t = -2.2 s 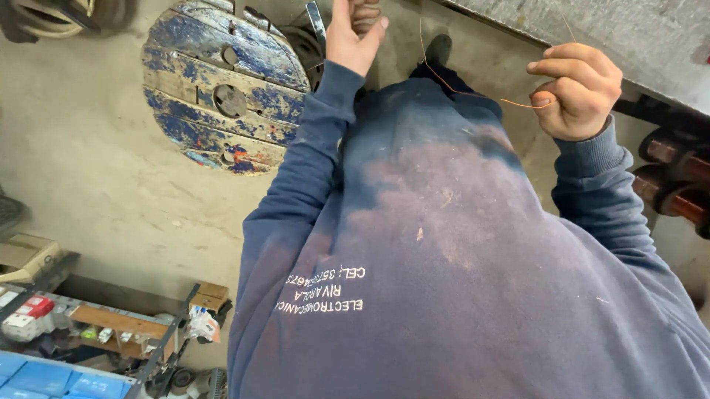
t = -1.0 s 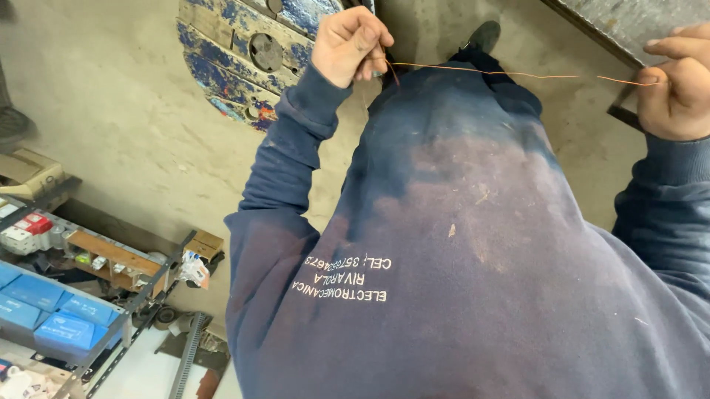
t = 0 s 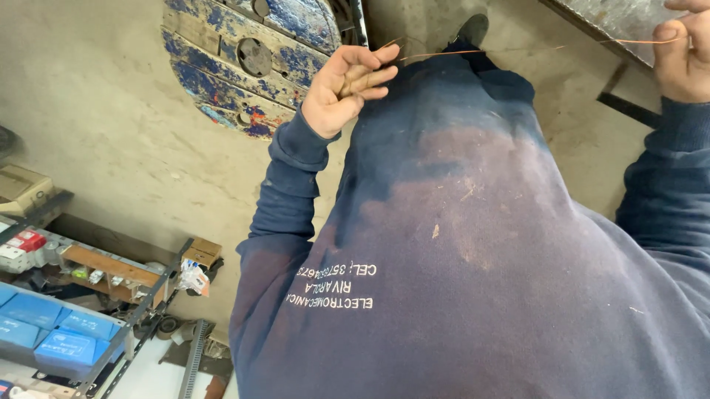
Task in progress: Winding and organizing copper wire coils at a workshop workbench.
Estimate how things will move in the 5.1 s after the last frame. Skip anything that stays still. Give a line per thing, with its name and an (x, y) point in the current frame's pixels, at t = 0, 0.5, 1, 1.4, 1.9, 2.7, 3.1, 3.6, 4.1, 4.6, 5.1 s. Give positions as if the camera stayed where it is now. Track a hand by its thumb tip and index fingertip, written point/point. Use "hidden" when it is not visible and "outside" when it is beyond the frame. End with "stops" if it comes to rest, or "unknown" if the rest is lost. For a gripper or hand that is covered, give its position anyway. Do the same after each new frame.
thin copper wire strand: (516, 50) (514, 58) (470, 52) (470, 58) (452, 31) (504, 30) outside outside outside hidden hidden
left hand: (357, 101)/(372, 63) (360, 70)/(357, 59) (315, 9)/(316, 10) (309, 63)/(319, 57) (284, 6)/(312, 11) (170, 88)/(155, 91) outside outside outside unknown
right hand: (670, 36)/(668, 38) (659, 44)/(657, 44) (606, 65)/(617, 65) (616, 65)/(621, 64) (605, 57)/(615, 63) outside unknown

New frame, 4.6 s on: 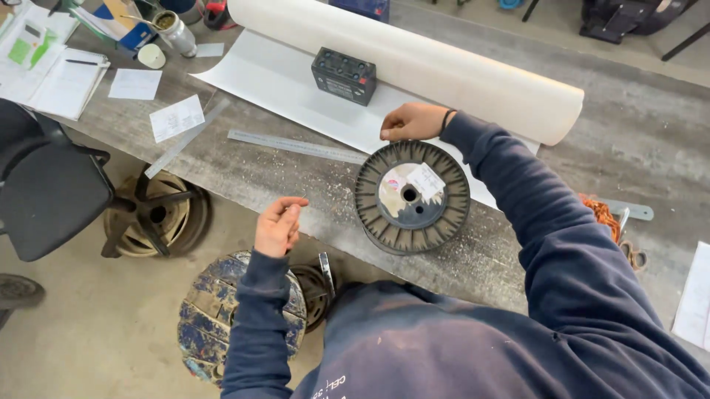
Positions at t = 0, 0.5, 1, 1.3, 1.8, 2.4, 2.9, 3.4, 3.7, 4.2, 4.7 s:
thin copper wire strand: (344, 172) (308, 166) (274, 145) (272, 143) (252, 177) (267, 149) (333, 167) (339, 221) (361, 262) (337, 226) (455, 246)
left hand: (298, 209)/(306, 206) (254, 185)/(260, 190) (212, 148)/(217, 157) (194, 153)/(200, 162) (147, 216)/(157, 224) (177, 167)/(174, 161) (319, 180)/(324, 185) (325, 250)/(328, 264) (305, 284)/(303, 300) (235, 179)/(225, 191) (404, 243)/(421, 248)
right hand: (384, 138)/(384, 137) (345, 146)/(358, 150) (325, 133)/(343, 132) (338, 120)/(355, 124) (342, 123)/(355, 130) (345, 137)/(362, 142) (345, 154)/(359, 156) (364, 233)/(364, 214) (411, 265)/(416, 261) (436, 270)/(453, 270) (443, 275)/(444, 266)

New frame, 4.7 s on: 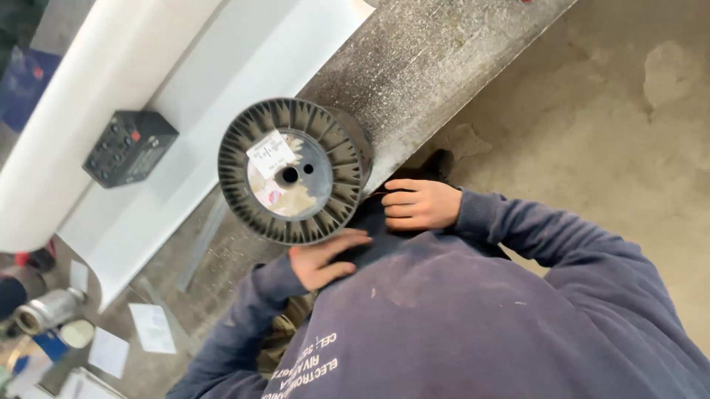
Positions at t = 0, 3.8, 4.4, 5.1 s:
thin copper wire strand: (375, 194) hidden (363, 145) (389, 166)
bundle of wound copper coils: hidden hidden (470, 201) (454, 212)
left hand: (348, 268)/(360, 244) (411, 201)/(414, 205) (427, 171)/(428, 187) (467, 220)/(473, 220)

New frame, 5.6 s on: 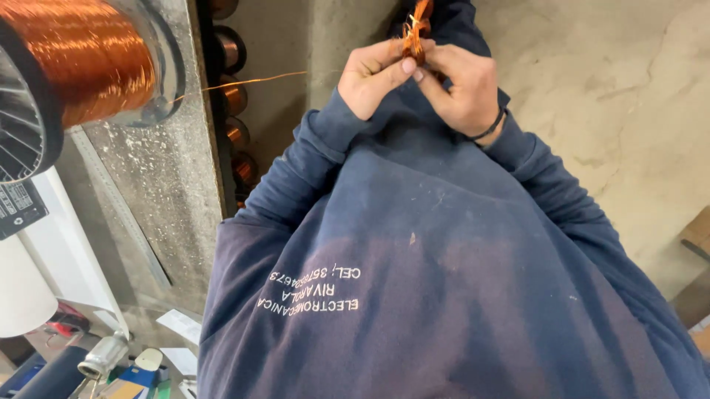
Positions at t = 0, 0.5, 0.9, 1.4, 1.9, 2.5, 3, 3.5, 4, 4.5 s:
thin copper wire strand: (266, 79) (275, 91) (269, 90) (262, 91) (266, 74) (271, 87) (263, 88) (260, 99) (252, 97) (257, 112)
bundle of wound copper coils: (417, 35) (413, 51) (445, 47) (467, 48) (468, 55) (463, 67) (459, 78) (445, 92) (438, 100) (449, 103)
left hand: (412, 64)/(428, 44) (411, 65)/(435, 43) (399, 59)/(427, 35) (389, 56)/(432, 53) (411, 58)/(448, 47) (431, 74)/(450, 56) (432, 76)/(442, 84) (423, 82)/(436, 90) (422, 89)/(423, 102) (427, 103)/(441, 95)
right hand: (417, 68)/(419, 53) (419, 69)/(422, 52) (450, 55)/(455, 50) (474, 58)/(478, 50) (466, 61)/(473, 51) (475, 69)/(473, 62) (476, 81)/(478, 56) (484, 86)/(469, 69) (472, 113)/(452, 102) (459, 109)/(458, 82)

